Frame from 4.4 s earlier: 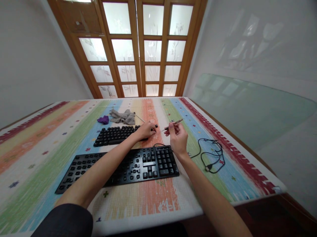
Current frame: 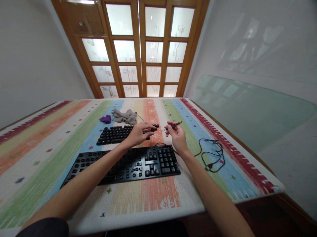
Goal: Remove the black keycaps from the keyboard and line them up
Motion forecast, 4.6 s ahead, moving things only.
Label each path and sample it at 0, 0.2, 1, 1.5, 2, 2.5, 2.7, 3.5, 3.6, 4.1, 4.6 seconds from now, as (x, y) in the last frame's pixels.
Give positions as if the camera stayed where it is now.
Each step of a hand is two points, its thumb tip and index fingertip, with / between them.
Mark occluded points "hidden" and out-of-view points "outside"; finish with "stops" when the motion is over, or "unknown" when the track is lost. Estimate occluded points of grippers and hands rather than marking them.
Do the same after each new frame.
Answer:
wire keycap puller: (173, 126) (174, 126) (176, 124) (175, 124) (172, 125) (154, 142) (153, 143) (152, 140) (153, 139) (157, 140) (157, 141)
black keycap: hidden hidden hidden hidden hidden hidden hidden (147, 155) (148, 153) (151, 144) (151, 146)
left hand: (155, 133)/(157, 130) (157, 133)/(161, 131) (160, 130)/(159, 132) (160, 129)/(159, 131) (150, 134)/(151, 134) (142, 161)/(147, 156) (141, 164)/(147, 154) (141, 165)/(146, 154) (141, 164)/(146, 153) (143, 153)/(144, 146) (146, 152)/(149, 149)
right hand: (167, 125)/(168, 124) (169, 124)/(170, 122) (171, 123)/(171, 121) (170, 124)/(170, 121) (168, 128)/(167, 125) (149, 148)/(149, 150) (147, 150)/(147, 151) (146, 146)/(147, 147) (147, 144)/(148, 146) (151, 146)/(149, 143) (151, 148)/(150, 145)

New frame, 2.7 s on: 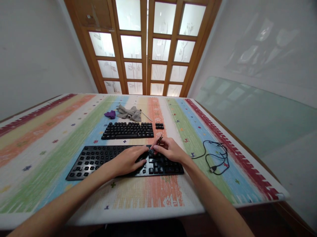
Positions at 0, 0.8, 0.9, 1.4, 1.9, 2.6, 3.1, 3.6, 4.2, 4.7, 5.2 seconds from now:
wire keycap puller: (158, 141) (157, 138) (158, 137) (163, 138) (163, 139) (166, 134) (174, 129) (176, 127) (176, 127) (175, 128) (165, 139)
black keycap: hidden (151, 152) (152, 151) (157, 142) (157, 143) (152, 142) (158, 129) stops
left hand: (145, 161)/(151, 151) (145, 161)/(150, 151) (145, 161)/(150, 150) (149, 150)/(149, 143) (152, 149)/(154, 146) (153, 145)/(153, 143) (159, 131)/(159, 130) (157, 132)/(156, 132) (158, 131)/(157, 132) (157, 130)/(156, 129) (151, 148)/(151, 149)
right hand: (153, 148)/(153, 149) (151, 143)/(151, 144) (152, 141)/(153, 143) (158, 144)/(155, 140) (157, 146)/(155, 142) (159, 138)/(159, 137) (168, 130)/(167, 131) (170, 129)/(169, 130) (170, 129)/(169, 130) (168, 131)/(168, 132) (159, 146)/(160, 147)

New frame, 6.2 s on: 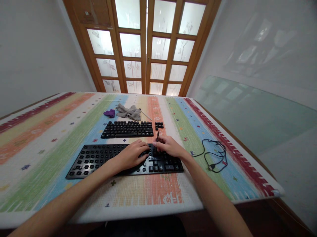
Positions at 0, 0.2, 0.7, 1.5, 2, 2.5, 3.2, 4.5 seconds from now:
wire keycap puller: (158, 138) (163, 135) (163, 139) (169, 132) (176, 128) (180, 127) (179, 127) (168, 137)
black keycap: (155, 152) (159, 145) (157, 145) (159, 138) (159, 133) (161, 131) (161, 128) (161, 129)
left hand: (148, 155)/(151, 152) (148, 155)/(151, 152) (154, 150)/(156, 143) (161, 142)/(160, 138) (159, 135)/(162, 134) (160, 134)/(161, 136) (159, 130)/(161, 131) (153, 149)/(155, 150)
right hand: (153, 143)/(156, 147) (158, 139)/(160, 143) (160, 144)/(158, 143) (165, 135)/(162, 135) (172, 130)/(170, 130) (176, 128)/(173, 129) (174, 129)/(172, 129) (160, 144)/(162, 148)

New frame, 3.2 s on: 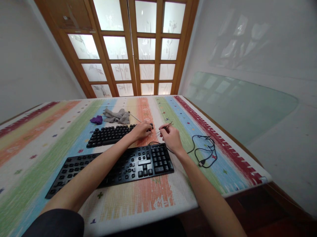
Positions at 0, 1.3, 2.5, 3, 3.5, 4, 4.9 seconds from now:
wire keycap puller: (165, 128) (154, 139) (156, 133) (162, 128) (175, 122) (178, 121) (178, 121)
black keycap: hidden (148, 156) (146, 146) (149, 138) (155, 123) (154, 133) (152, 129)
left hand: (149, 132)/(151, 133) (142, 153)/(144, 154) (146, 151)/(147, 146) (148, 140)/(150, 138) (155, 125)/(154, 121) (154, 134)/(155, 135) (152, 130)/(152, 132)
right hand: (161, 129)/(159, 130) (147, 148)/(150, 151) (150, 137)/(151, 140) (155, 129)/(155, 133) (170, 119)/(167, 122) stops

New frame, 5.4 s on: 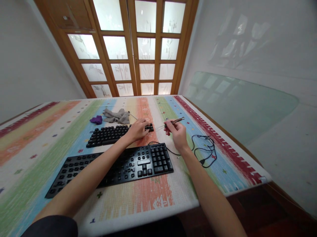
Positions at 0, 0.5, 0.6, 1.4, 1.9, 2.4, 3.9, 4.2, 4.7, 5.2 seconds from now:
wire keycap puller: (173, 122) (151, 144) (150, 146) (144, 148) (148, 143) (149, 143) (168, 124) (168, 124) (155, 137) (144, 155)
black keycap: (144, 167) (144, 167) (144, 167) (144, 167) (144, 152) (140, 152) (150, 133) stops
left hand: (148, 129)/(149, 127) (136, 161)/(139, 155) (136, 167)/(138, 159) (139, 181)/(141, 172) (137, 167)/(136, 155) (139, 163)/(138, 155) (150, 134)/(152, 136) (150, 133)/(151, 136) (142, 143)/(142, 145) (137, 182)/(138, 175)
right hand: (167, 120)/(165, 124) (143, 159)/(146, 159) (143, 160)/(145, 159) (137, 157)/(141, 160) (142, 151)/(142, 151) (144, 152)/(141, 151) (161, 122)/(160, 125) (161, 123)/(160, 125) (146, 147)/(147, 150) (136, 171)/(138, 170)

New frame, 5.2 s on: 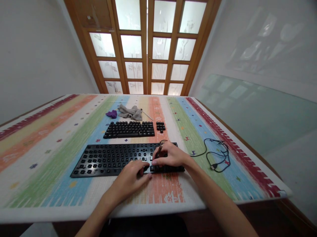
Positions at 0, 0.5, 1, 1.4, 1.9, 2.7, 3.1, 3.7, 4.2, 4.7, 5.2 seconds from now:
wire keycap puller: (159, 151) (155, 157) (154, 149) (159, 145) (163, 147) (170, 131) (180, 127) (172, 138) (168, 148) (157, 157) (154, 151)
black keycap: (152, 169) (152, 169) (152, 169) (152, 162) (151, 156) (156, 139) (158, 133) stops
left hand: (150, 175)/(151, 169) (150, 173)/(150, 171) (150, 175)/(151, 168) (152, 171)/(152, 163) (149, 160)/(148, 156) (157, 142)/(159, 140) (159, 135)/(160, 135) (158, 134)/(160, 131) (155, 145)/(156, 146) (150, 170)/(151, 170) (150, 170)/(147, 173)
right hand: (152, 164)/(152, 164) (149, 169)/(151, 168) (149, 159)/(151, 160) (152, 156)/(152, 156) (155, 156)/(151, 156) (166, 133)/(165, 134) (173, 127)/(172, 129) (164, 149)/(164, 149) (162, 161)/(160, 161) (155, 170)/(151, 167) (151, 160)/(153, 161)

